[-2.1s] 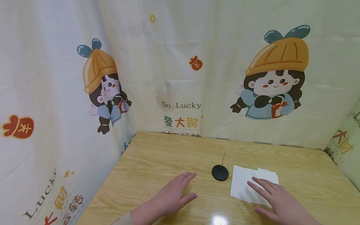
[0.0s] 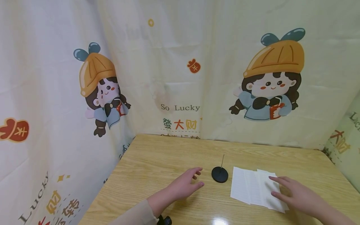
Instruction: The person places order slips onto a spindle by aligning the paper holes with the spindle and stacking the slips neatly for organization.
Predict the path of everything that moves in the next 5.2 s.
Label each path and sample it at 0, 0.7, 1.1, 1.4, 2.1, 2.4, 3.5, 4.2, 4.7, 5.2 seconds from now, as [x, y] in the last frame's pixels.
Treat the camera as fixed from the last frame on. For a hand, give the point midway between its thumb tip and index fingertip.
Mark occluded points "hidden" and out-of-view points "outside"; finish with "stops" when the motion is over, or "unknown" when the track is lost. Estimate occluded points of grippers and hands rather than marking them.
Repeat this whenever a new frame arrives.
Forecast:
white lined order slip: [269, 189] [269, 189] [269, 189] [269, 189] [269, 189] [269, 189] [273, 193] [275, 197] [276, 197] [281, 199]
left hand: [204, 178] [207, 176] [209, 174] [210, 174] [214, 177] [216, 177] stops
right hand: [273, 189] [275, 184] [275, 183] [273, 183] [273, 183] [273, 183] [273, 182] [274, 180] [277, 177] [279, 176]

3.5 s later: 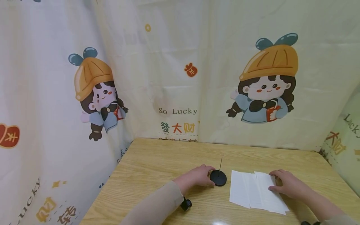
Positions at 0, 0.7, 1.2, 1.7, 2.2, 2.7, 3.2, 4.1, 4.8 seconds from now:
white lined order slip: [268, 192] [269, 191] [270, 191] [272, 191] [272, 190] [266, 187] [259, 186] [247, 184] [239, 177]
left hand: [216, 180] [216, 180] [216, 180] [216, 180] [216, 180] [216, 180] [214, 179] [210, 172] [216, 165]
right hand: [271, 184] [272, 182] [275, 179] [277, 178] [278, 176] [271, 172] [263, 170] [252, 167] [243, 161]

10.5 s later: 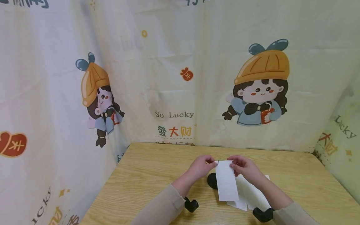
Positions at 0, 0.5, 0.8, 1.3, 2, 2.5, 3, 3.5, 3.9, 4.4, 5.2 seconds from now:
white lined order slip: [226, 181] [226, 185] [225, 187] [225, 189] [225, 193] stops
left hand: [217, 167] [217, 171] [216, 173] [216, 175] [214, 180] [213, 182] [213, 180] [213, 180] stops
right hand: [229, 164] [228, 169] [227, 172] [227, 175] [227, 180] [227, 182] [227, 182] [233, 181] [245, 181] [266, 183] [268, 181]

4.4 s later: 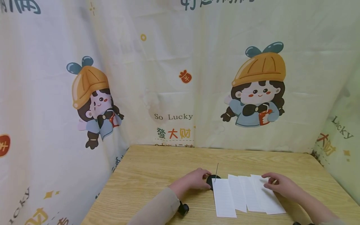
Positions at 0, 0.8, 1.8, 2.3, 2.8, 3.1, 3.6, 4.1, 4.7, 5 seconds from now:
white lined order slip: [267, 194] [267, 194] [268, 194] [269, 193] [268, 190] [268, 189] [266, 189] [261, 189] [253, 188] [249, 186]
left hand: [211, 184] [212, 184] [211, 184] [211, 184] [211, 184] [212, 184] [212, 184] [211, 182] [211, 177] [210, 175]
right hand: [264, 184] [267, 182] [267, 181] [270, 179] [273, 176] [272, 175] [270, 174] [265, 173] [256, 171] [252, 170]

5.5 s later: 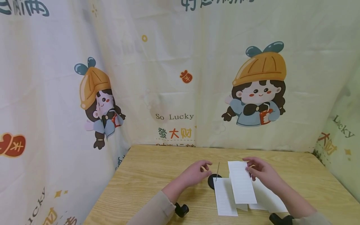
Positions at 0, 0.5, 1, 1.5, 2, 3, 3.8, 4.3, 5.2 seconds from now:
white lined order slip: [241, 181] [234, 180] [229, 178] stops
left hand: [213, 171] [216, 168] [219, 164] stops
right hand: [245, 166] [239, 163] [234, 162] stops

